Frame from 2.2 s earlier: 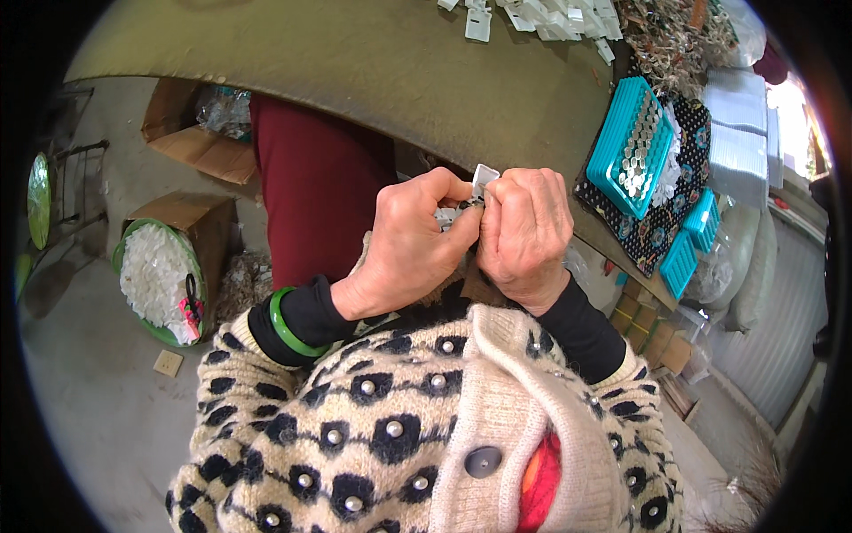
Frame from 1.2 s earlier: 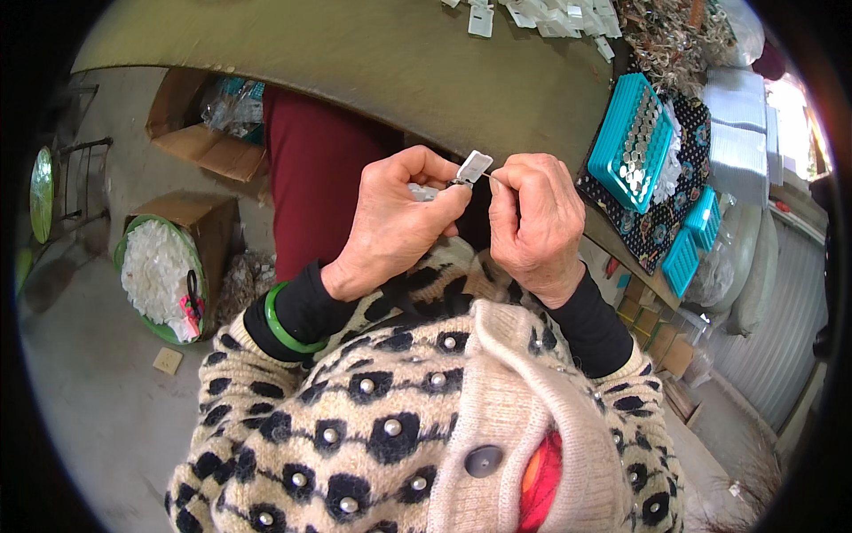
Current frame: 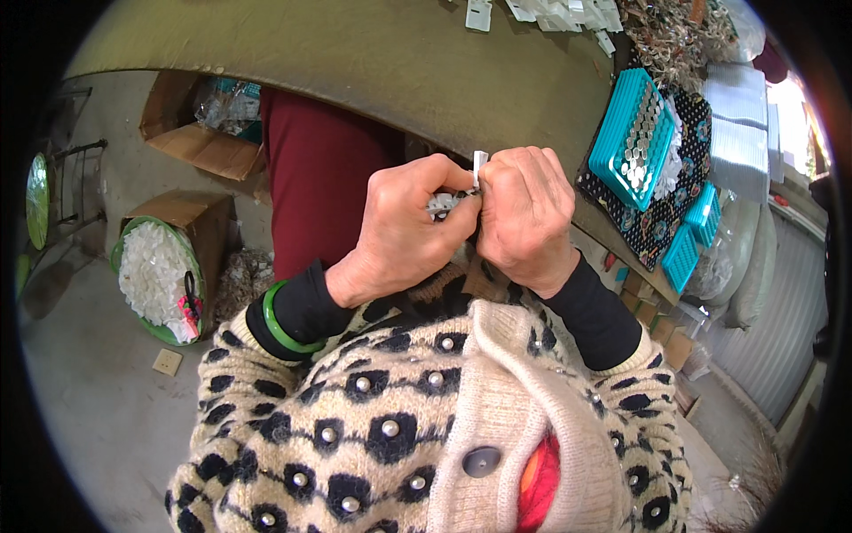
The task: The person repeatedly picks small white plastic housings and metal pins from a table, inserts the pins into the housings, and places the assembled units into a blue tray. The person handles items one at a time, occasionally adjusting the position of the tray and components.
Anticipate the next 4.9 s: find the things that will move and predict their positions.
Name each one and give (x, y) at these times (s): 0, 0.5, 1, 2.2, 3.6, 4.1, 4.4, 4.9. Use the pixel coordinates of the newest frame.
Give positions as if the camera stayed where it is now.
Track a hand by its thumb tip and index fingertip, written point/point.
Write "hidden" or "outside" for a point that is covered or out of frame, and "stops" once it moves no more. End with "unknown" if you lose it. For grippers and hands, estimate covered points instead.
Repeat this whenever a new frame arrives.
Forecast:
white hinged plastic housing with wire: (478, 172) (466, 162) (472, 164) (488, 187) (586, 229) (608, 239) (601, 239) (607, 210)
small white plastic housing: (442, 204) (415, 184) (424, 190) (437, 202) (541, 216) (547, 253) (545, 247) (557, 232)
thin metal pin: (485, 170) (488, 167) hidden (601, 201) hidden hidden hidden hidden
left hand: (469, 196)/(462, 185) (465, 183)/(459, 173) (473, 186)/(465, 179) (483, 201)/(481, 192) (563, 211)/(586, 199) (575, 229)/(610, 225) (573, 233)/(601, 222) (593, 208)/(601, 190)
right hand: (487, 182)/(490, 174) (505, 169)/(507, 168) (490, 169)/(495, 166) (603, 207)/(619, 216) (595, 227)/(618, 230) (601, 229)/(611, 234) (635, 249)/(636, 245) (635, 213)/(635, 185)

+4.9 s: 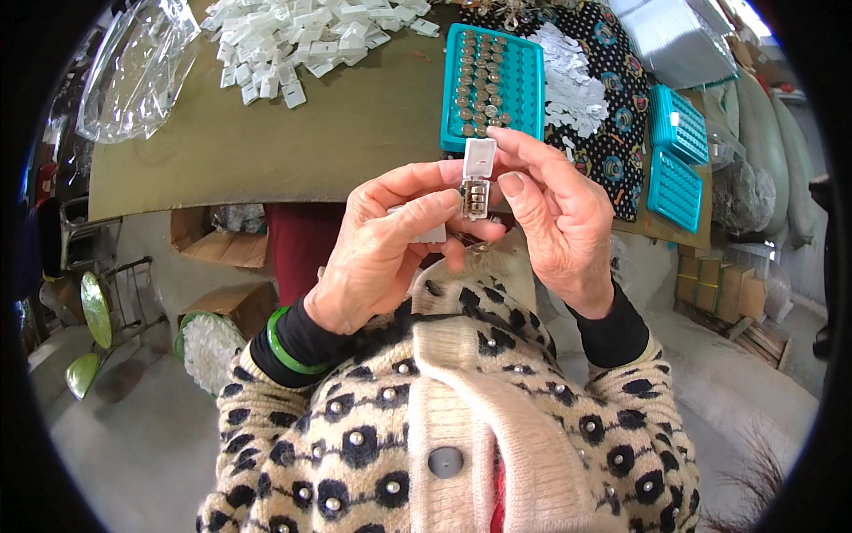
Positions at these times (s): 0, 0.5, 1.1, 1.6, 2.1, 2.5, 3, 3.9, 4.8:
white hinged plastic housing with wire: (475, 187) (467, 189) (443, 194) (430, 206) (430, 209) (440, 187) (452, 183) (442, 196) (441, 200)
small white plastic housing: (426, 232) (407, 213) (382, 211) (388, 205) (393, 199) (398, 195) (397, 192) (385, 203) (383, 205)
left hand: (447, 193)/(471, 169) (440, 192)/(458, 166) (422, 195)/(424, 180) (404, 187)/(408, 197) (412, 190)/(422, 191) (428, 192)/(422, 171) (427, 182)/(442, 155) (417, 190)/(436, 169) (417, 188)/(436, 174)
right hand: (511, 173)/(498, 144) (487, 153)/(481, 130) (454, 174)/(451, 163) (409, 208)/(416, 174) (425, 214)/(434, 172) (579, 151)/(581, 133) (572, 151)/(575, 152) (468, 180)/(465, 177) (459, 184)/(461, 187)

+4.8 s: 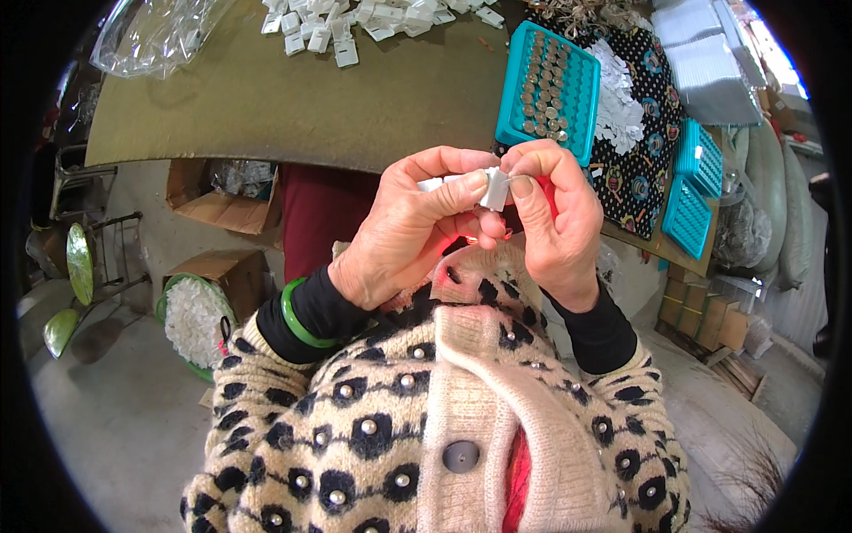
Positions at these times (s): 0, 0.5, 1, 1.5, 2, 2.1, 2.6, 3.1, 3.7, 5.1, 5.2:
white hinged plastic housing with wire: (494, 189) (493, 189) (487, 192) (483, 184) (486, 195) (481, 196) (185, 33) hidden hidden hidden hidden
small white plastic housing: (434, 184) (433, 184) (429, 189) (422, 181) (429, 190) (431, 188) (169, 68) hidden hidden hidden hidden
small white plastic tab: (511, 179) (502, 181) (499, 184) (494, 175) (492, 183) hidden hidden hidden hidden hidden hidden
small circuit piece with metal contacts and wire: hidden hidden hidden hidden hidden hidden hidden hidden (590, 28) outside outside
left hand: (475, 173)/(490, 163) (477, 176)/(487, 165) (475, 175)/(480, 169) (466, 165)/(479, 163) (470, 179)/(481, 178) (469, 179)/(480, 178) (226, 15)/outside (187, 21)/(175, 8) (327, 39)/(327, 18) (527, 16)/(521, 5) (531, 4)/outside
right hand: (516, 177)/(515, 180) (512, 186)/(517, 180) (510, 188)/(511, 184) (508, 179)/(511, 174) (507, 194)/(505, 188) (506, 195)/(503, 189) (579, 201)/(584, 199) (636, 158)/(641, 159) (592, 22)/(596, 21) outside outside

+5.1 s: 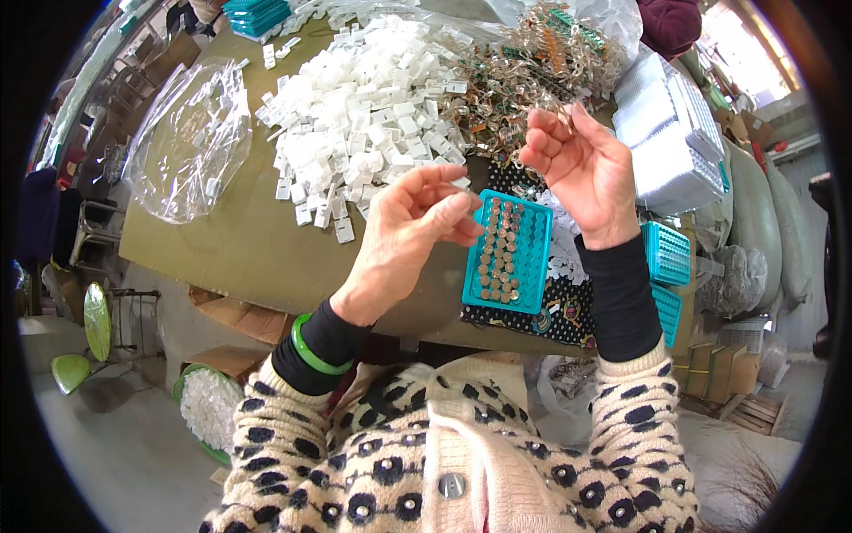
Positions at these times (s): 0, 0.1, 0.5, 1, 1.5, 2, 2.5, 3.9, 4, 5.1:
small circuit piece with metal contacts and wire: (564, 120) (559, 140) (468, 242) (443, 286) (431, 328) (417, 309) (420, 311) (430, 291) (431, 292) (415, 293)
white hinged plastic housing: hidden hidden hidden hidden hidden hidden (311, 217) (408, 273) (408, 274) (397, 274)
left hand: (462, 197)/(463, 176) (460, 193)/(467, 169) (458, 246)/(461, 225) (422, 282)/(424, 283) (401, 320)/(415, 331) (324, 236)/(326, 238) (306, 199)/(301, 191) (400, 296)/(410, 268) (398, 297)/(408, 267) (400, 290)/(389, 278)
right hand: (585, 106)/(569, 116) (582, 129)/(569, 143) (504, 254)/(511, 234) (454, 293)/(458, 290) (454, 320)/(457, 320) (422, 319)/(425, 309) (428, 316)/(428, 309) (439, 296)/(442, 289) (439, 297)/(442, 289) (426, 300)/(428, 299)

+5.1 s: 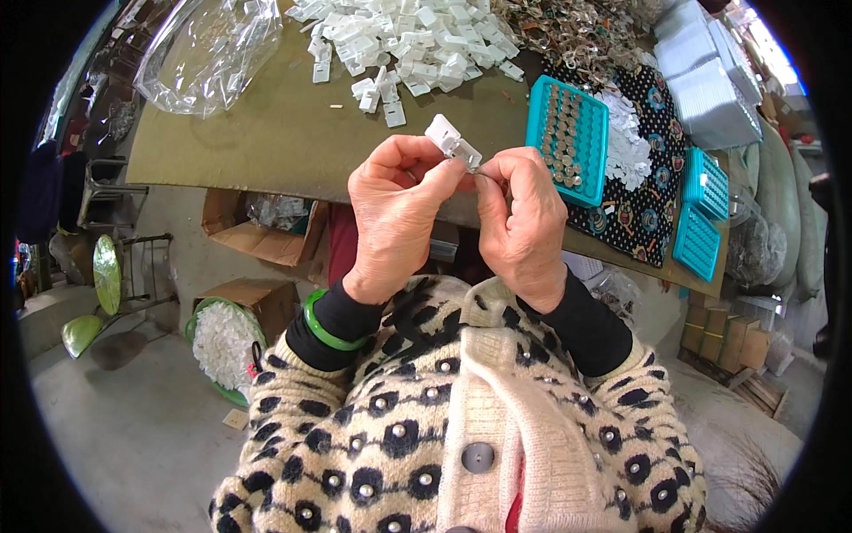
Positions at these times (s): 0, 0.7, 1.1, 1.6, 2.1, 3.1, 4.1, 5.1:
small circuit piece with metal contacts and wire: (474, 168) (461, 166) (468, 175) (477, 201) (482, 189) (501, 183) (522, 182) (534, 198)
white hinged plastic housing: (454, 144) (439, 148) (447, 147) (470, 176) (482, 177) (505, 173) (527, 165) (542, 186)
left hand: (457, 162)/(444, 149) (435, 158)/(441, 136) (450, 163)/(446, 144) (467, 201)/(470, 183) (487, 190)/(489, 174) (503, 188)/(504, 173) (523, 189)/(526, 159) (541, 206)/(536, 189)
right hand: (484, 180)/(490, 174) (472, 172)/(474, 168) (485, 168)/(477, 155) (519, 194)/(526, 180) (568, 173)/(575, 164) (584, 173)/(586, 164) (580, 189)/(582, 184) (557, 208)/(559, 200)

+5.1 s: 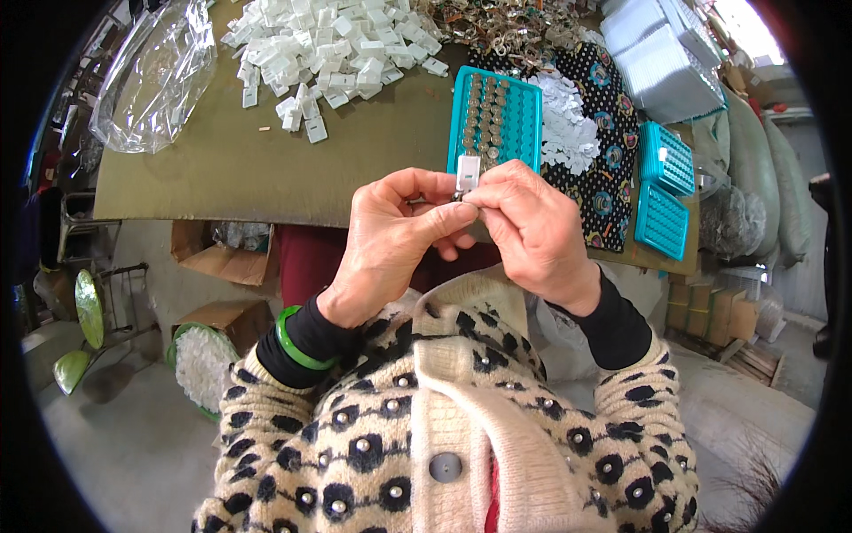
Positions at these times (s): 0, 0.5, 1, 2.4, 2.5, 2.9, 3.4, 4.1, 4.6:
small circuit piece with metal contacts and wire: (459, 196) (422, 174) (423, 156) (434, 184) (429, 181) (411, 183) (400, 181) hidden hidden
white hinged plastic housing: (467, 183) (421, 161) (428, 140) (443, 175) (440, 176) (421, 182) (409, 179) (407, 201) (401, 189)
silver button cell stack: hidden hidden (418, 147) (433, 194) (425, 193) (400, 193) (387, 188) hidden hidden
silver button cell: hidden (517, 93) (496, 103) (442, 200) (435, 199) (420, 201) (417, 195) hidden hidden
left hand: (466, 204)/(462, 186) (414, 170)/(421, 162) (407, 155)/(421, 131) (421, 183)/(425, 174) (414, 179)/(422, 169) (395, 178)/(407, 166) (388, 184)/(391, 173) (397, 184)/(397, 202) (377, 179)/(388, 165)
right hand: (484, 203)/(482, 195) (528, 98)/(518, 86) (507, 113)/(510, 108) (454, 162)/(448, 130) (457, 158)/(451, 136) (439, 163)/(436, 146) (418, 157)/(416, 150) (391, 200)/(405, 177) (547, 190)/(553, 183)

